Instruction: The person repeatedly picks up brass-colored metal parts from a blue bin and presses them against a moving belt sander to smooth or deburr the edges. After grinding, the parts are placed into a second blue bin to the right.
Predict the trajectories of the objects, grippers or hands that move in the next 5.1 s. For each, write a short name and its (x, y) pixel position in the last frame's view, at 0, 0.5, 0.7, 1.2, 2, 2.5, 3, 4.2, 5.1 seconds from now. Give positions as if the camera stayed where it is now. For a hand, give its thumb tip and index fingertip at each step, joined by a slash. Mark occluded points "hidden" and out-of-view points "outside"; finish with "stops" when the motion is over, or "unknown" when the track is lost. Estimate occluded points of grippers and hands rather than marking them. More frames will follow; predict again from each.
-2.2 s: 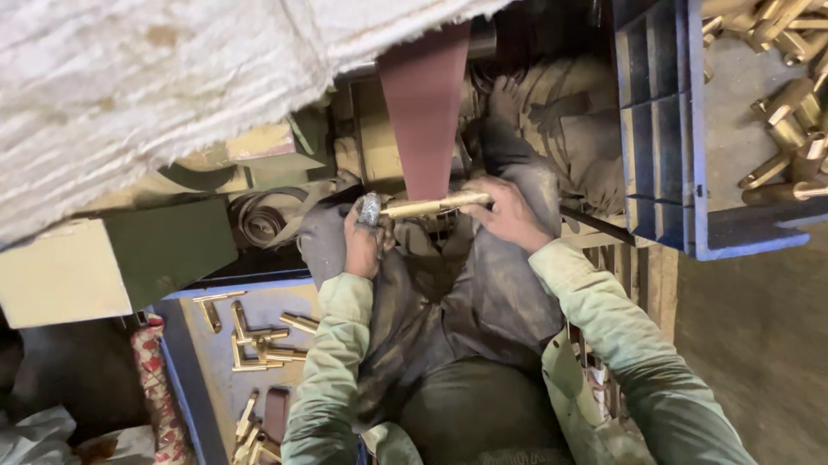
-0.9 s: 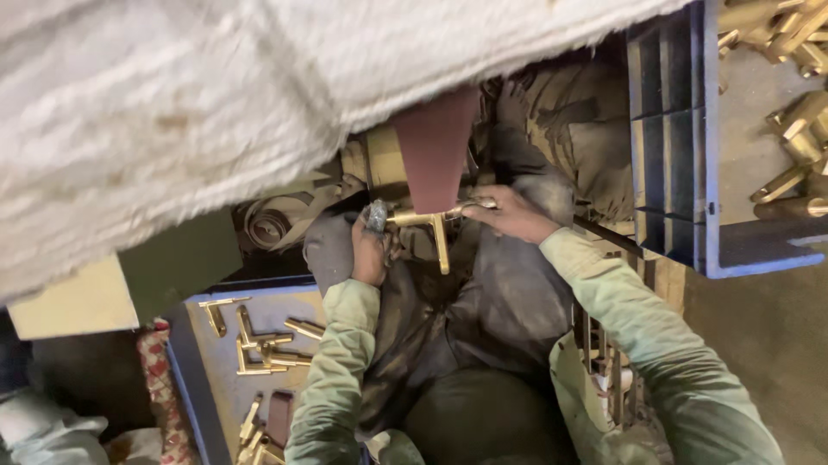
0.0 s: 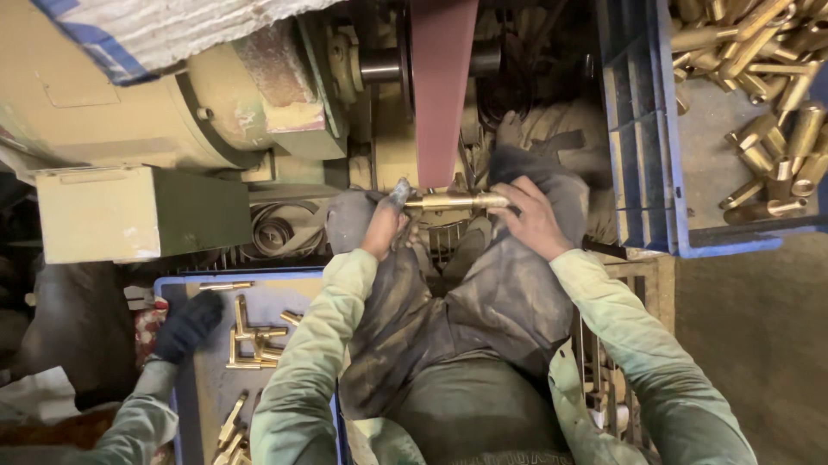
left hand: (401, 199)/(415, 202) (401, 189)/(411, 194) (403, 191)/(413, 195) (405, 192)/(414, 190) (398, 208)/(405, 183) (404, 209)/(409, 186) (396, 196)/(404, 193) (388, 200)/(396, 192) (391, 205)/(397, 182)
right hand: (494, 211)/(496, 188) (486, 200)/(490, 182) (486, 198)/(491, 187) (487, 180)/(497, 198) (499, 206)/(494, 184) (476, 194)/(479, 187) (475, 200)/(479, 194) (476, 204)/(477, 185) (472, 186)/(478, 216)

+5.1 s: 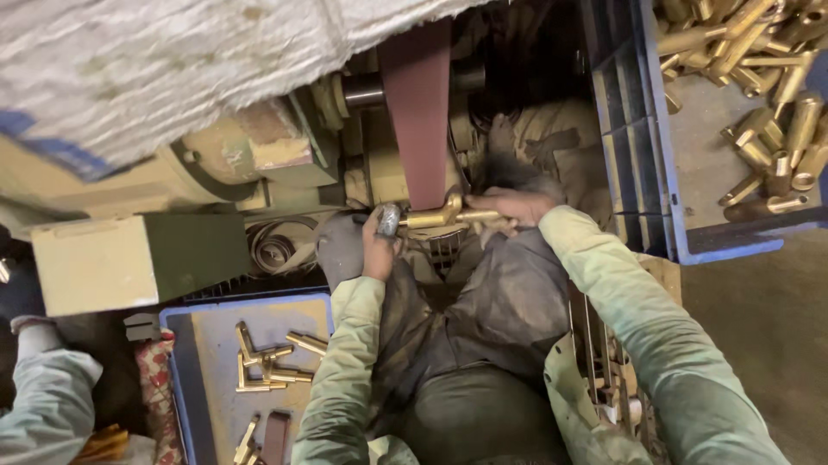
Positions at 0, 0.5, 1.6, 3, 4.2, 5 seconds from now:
brass T-shaped faucet body: (442, 216) (434, 217) (456, 227) (505, 225) (439, 227) (438, 212)
left hand: (389, 227)/(392, 203) (390, 224)/(396, 213) (398, 236)/(411, 235) (383, 305)/(384, 293) (391, 239)/(400, 223) (392, 222)/(398, 214)
right hand: (468, 202)/(477, 230) (471, 219)/(464, 205) (493, 231)/(493, 220) (506, 238)/(513, 233) (481, 222)/(471, 206) (474, 207)/(467, 194)

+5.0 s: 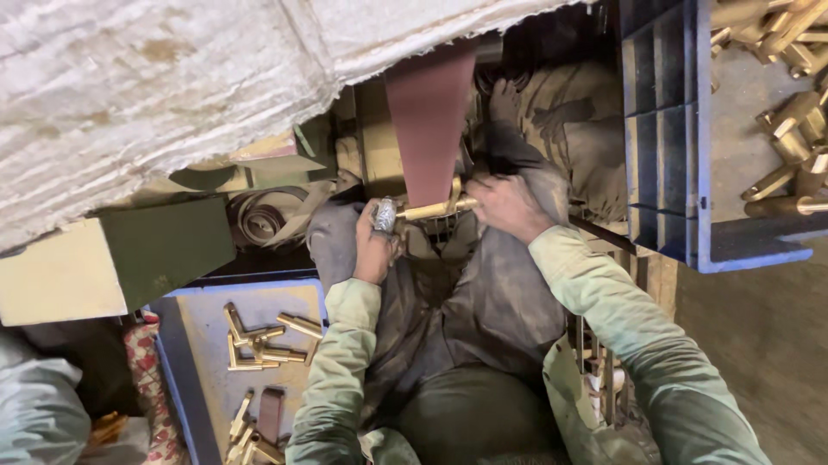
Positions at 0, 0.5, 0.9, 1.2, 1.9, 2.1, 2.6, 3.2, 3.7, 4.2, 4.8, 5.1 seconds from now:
brass T-shaped faucet body: (439, 208) (441, 210) (450, 209) (450, 208) (456, 205) (457, 200) (450, 198) (461, 196) (442, 194) (442, 195) (437, 195) (462, 237)
left hand: (387, 216)/(395, 208) (391, 228)/(393, 200) (391, 224)/(394, 197) (393, 221)/(398, 215) (392, 211)/(407, 216) (397, 199)/(410, 218) (394, 190)/(406, 203) (396, 182)/(405, 202) (386, 192)/(402, 203) (388, 198)/(394, 188) (384, 193)/(396, 201) (432, 277)/(436, 255)
right hand: (478, 204)/(471, 189) (475, 205)/(462, 191) (471, 219)/(460, 197) (473, 222)/(457, 191) (482, 237)/(486, 216) (497, 219)/(488, 202) (472, 208)/(474, 184) (465, 215)/(461, 192) (465, 216)/(477, 219) (466, 203)/(464, 192) (454, 210)/(461, 221) (479, 295)/(475, 276)

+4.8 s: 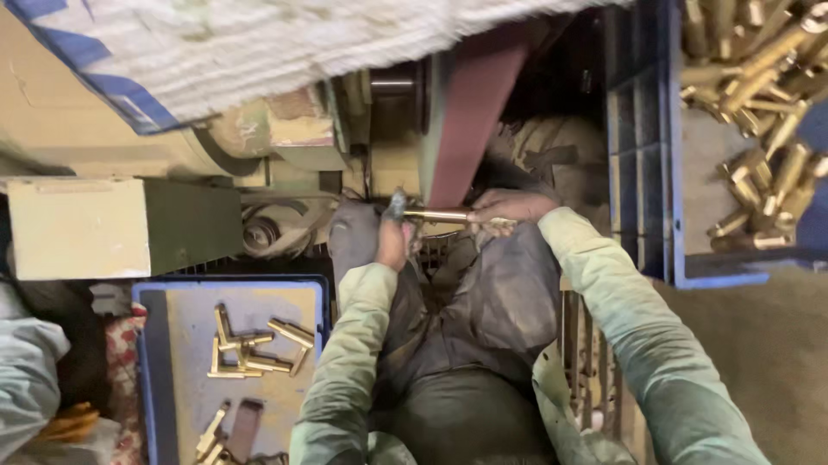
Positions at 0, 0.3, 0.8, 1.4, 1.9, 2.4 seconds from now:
brass T-shaped faucet body: (445, 216) (466, 257) (363, 263) (294, 319) (282, 322) (282, 322)
brass T-shaped faucet body: (752, 242) (752, 242) (752, 242) (764, 248) (728, 261) (467, 306)
left hand: (400, 204)/(410, 213) (442, 284)/(447, 264) (415, 314)/(419, 307) (302, 278)/(309, 266) (487, 277)/(494, 239) (474, 316)/(484, 294)
right hand: (469, 221)/(473, 234) (485, 306)/(481, 289) (495, 304)/(505, 284) (752, 245)/(802, 245) (763, 299)/(773, 290) (528, 281)/(523, 243)

